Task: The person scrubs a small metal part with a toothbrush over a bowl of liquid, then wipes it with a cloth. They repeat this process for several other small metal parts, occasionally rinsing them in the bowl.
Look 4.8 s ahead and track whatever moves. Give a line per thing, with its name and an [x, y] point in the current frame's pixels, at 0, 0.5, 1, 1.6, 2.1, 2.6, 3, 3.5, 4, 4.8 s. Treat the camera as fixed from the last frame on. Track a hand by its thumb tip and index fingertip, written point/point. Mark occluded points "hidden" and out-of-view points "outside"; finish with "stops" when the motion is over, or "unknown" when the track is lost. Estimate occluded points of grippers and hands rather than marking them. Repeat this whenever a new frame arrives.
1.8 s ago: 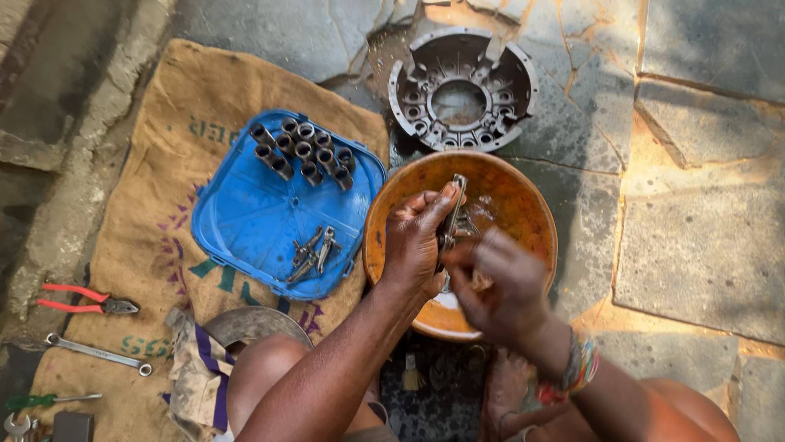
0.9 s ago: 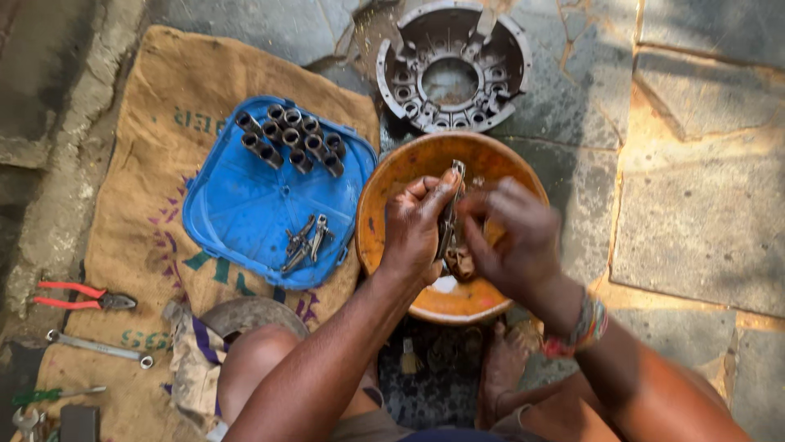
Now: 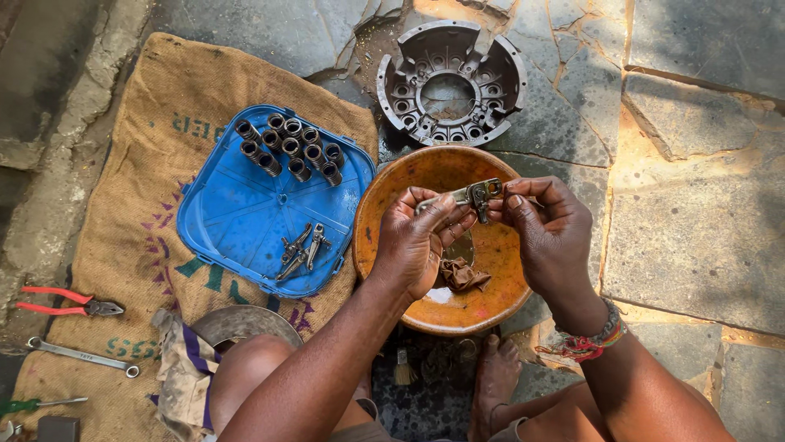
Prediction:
small metal lever with pivot bolt: [464, 196] [465, 206] [456, 221] [463, 196] [465, 202] [459, 195] [466, 202] [466, 216] [461, 223] [459, 197]
left hand: [444, 198]/[435, 197] [470, 223]/[464, 200] [478, 237]/[474, 198] [465, 213]/[467, 178] [466, 217]/[472, 185] [461, 212]/[463, 177] [467, 211]/[473, 184] [472, 223]/[480, 199] [469, 224]/[478, 201] [458, 211]/[464, 183]
right hand: [513, 198]/[509, 190] [498, 212]/[495, 206] [487, 201]/[483, 192] [496, 213]/[496, 199] [488, 202]/[483, 190] [485, 208]/[479, 196] [491, 211]/[493, 199] [491, 205]/[479, 192] [490, 212]/[474, 201] [486, 206]/[479, 200]

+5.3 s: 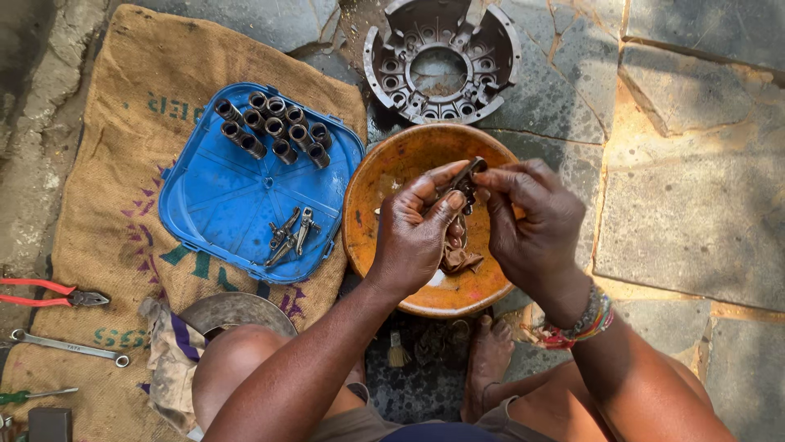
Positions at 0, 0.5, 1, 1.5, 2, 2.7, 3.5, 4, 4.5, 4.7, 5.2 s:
small metal lever with pivot bolt: [460, 183] [470, 195] [461, 178] [455, 176] [464, 197] [449, 180] [453, 212] [442, 145] [414, 163] stops
small brown rag: [460, 259] [460, 259] [460, 259] [460, 259] [460, 259] [460, 259] [460, 259] [460, 259] [423, 234] [415, 226] [439, 224]
left hand: [462, 196]/[469, 167] [473, 203]/[476, 175] [459, 197]/[463, 163] [458, 192]/[462, 159] [466, 200]/[470, 172] [452, 191]/[450, 160] [468, 212]/[477, 187] [434, 149]/[437, 139] [404, 161]/[411, 156] [405, 164]/[410, 159] [420, 166]/[421, 162]
right hand: [483, 181]/[481, 173] [488, 175]/[482, 165] [484, 185]/[482, 174] [479, 184]/[480, 174] [483, 177]/[476, 167] [472, 191]/[467, 179] [473, 198]/[459, 184] [453, 236]/[451, 231] [441, 234]/[442, 222] [423, 247]/[425, 229] [459, 235]/[450, 223]

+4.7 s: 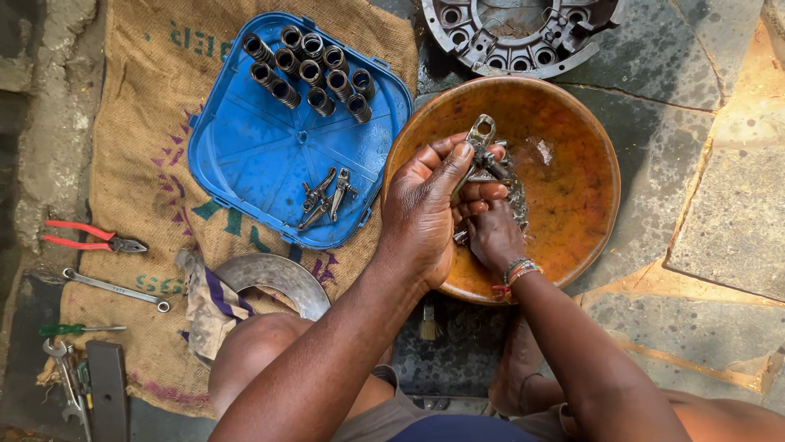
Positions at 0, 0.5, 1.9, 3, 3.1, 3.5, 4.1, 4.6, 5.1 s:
small metal lever with pivot bolt: [476, 150] [481, 146] [530, 165] [532, 167] [525, 157] [515, 210] [511, 188] [475, 196] [485, 179]
toothbrush: [422, 195] [422, 195] [422, 195] [422, 195] [425, 198] [439, 207] [527, 227] [549, 321] [572, 285]
small brown rag: [466, 233] [497, 226] [551, 250] [472, 255] hidden hidden hidden [484, 278] [484, 278]
left hand: [463, 150]/[470, 138] [483, 152]/[485, 143] [534, 185]/[527, 156] [543, 186]/[542, 161] [538, 183]/[533, 159] [535, 222]/[525, 213] [542, 181]/[540, 177] [444, 133]/[470, 156] [440, 134]/[486, 140]
right hand: [467, 223]/[472, 202] [511, 212]/[502, 196] [596, 150]/[595, 127] [472, 234]/[486, 226] [464, 220]/[476, 209] [460, 224]/[463, 208] [542, 186]/[549, 162] [529, 228]/[524, 182] [532, 234]/[509, 188]

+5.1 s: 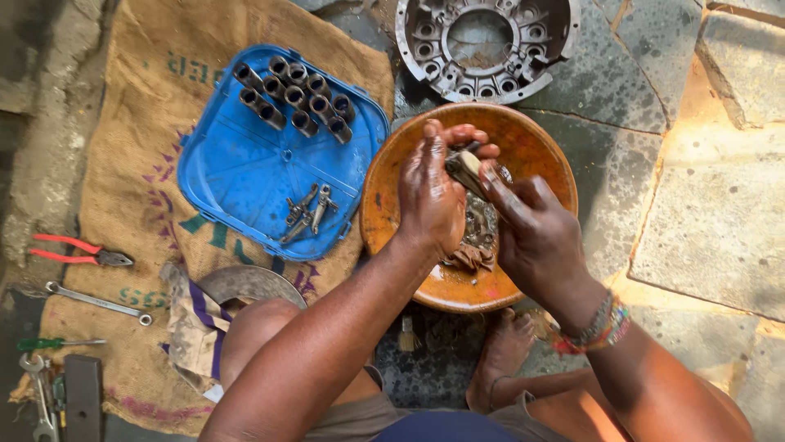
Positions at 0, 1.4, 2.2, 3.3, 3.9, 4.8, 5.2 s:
small metal lever with pivot bolt: [464, 169] [449, 169] [442, 162] [457, 158] [461, 147] [451, 138] [469, 144]
toothbrush: [488, 187] [521, 202] [539, 188] [531, 171] [539, 181] [546, 195] [551, 160]
left hand: [424, 132]/[463, 137] [433, 139]/[460, 133] [413, 141]/[436, 122] [439, 146]/[456, 129] [446, 130]/[474, 136] [448, 125]/[476, 118] [453, 135]/[482, 128]
right hand: [503, 211]/[479, 169] [503, 208]/[467, 176] [506, 203]/[473, 164] [475, 204]/[467, 165] [489, 210]/[479, 166] [487, 212]/[471, 169] [483, 201]/[471, 155]

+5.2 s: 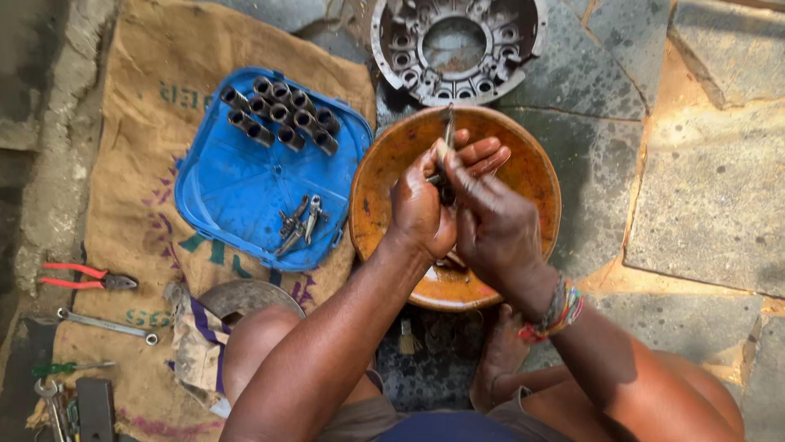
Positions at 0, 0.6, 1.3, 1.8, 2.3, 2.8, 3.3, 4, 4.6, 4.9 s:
small metal lever with pivot bolt: [446, 153] [413, 147] [443, 163] [434, 169] [430, 159] [417, 167] [415, 165] [420, 166] [430, 175] [442, 179]
toothbrush: [451, 169] [458, 194] [461, 182] [452, 195] [448, 199] [447, 209] [469, 182] [447, 192] [477, 188] [475, 164]
left hand: [430, 145]/[457, 137] [399, 133]/[424, 125] [430, 144]/[461, 141] [423, 146]/[453, 142] [414, 146]/[440, 144] [405, 149]/[427, 150] [405, 145]/[420, 147] [419, 160]/[434, 159] [432, 165]/[442, 165] [442, 169]/[450, 169]
right hand: [460, 207]/[442, 164] [471, 220]/[453, 180] [461, 196]/[456, 160] [456, 217]/[447, 180] [457, 225]/[441, 190] [453, 236]/[437, 202] [479, 207]/[463, 165] [458, 222]/[436, 187] [484, 207]/[463, 168] [481, 182]/[464, 139]

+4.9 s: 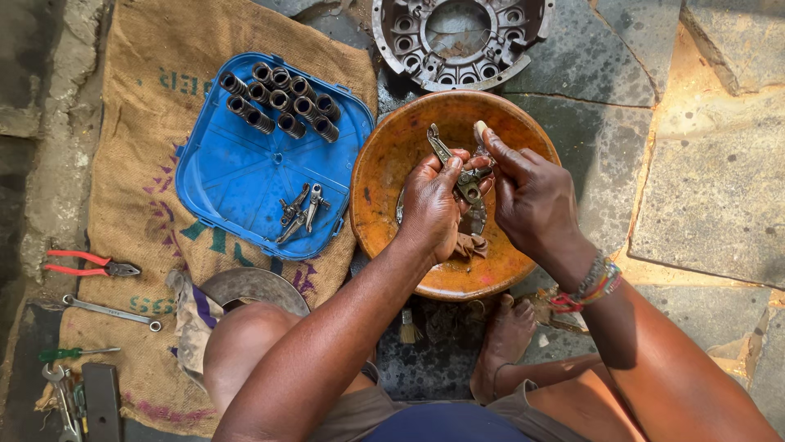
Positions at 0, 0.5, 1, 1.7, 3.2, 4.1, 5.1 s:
small metal lever with pivot bolt: [454, 166] [462, 166] [443, 176] [455, 150] [421, 142] [417, 134] [426, 143]
toothbrush: [491, 150] [501, 165] [510, 187] [483, 216] [458, 144] [468, 154] [468, 150]
left hand: [454, 155]/[463, 156] [467, 164]/[478, 156] [469, 171]/[456, 158] [458, 114]/[488, 124] [414, 110]/[431, 114] [411, 105]/[428, 111] [425, 115]/[438, 120]
right hand: [495, 169]/[481, 123] [497, 173]/[498, 126] [504, 191]/[501, 140] [481, 227]/[475, 207] [477, 171]/[452, 130] [483, 178]/[460, 139] [481, 173]/[463, 135]

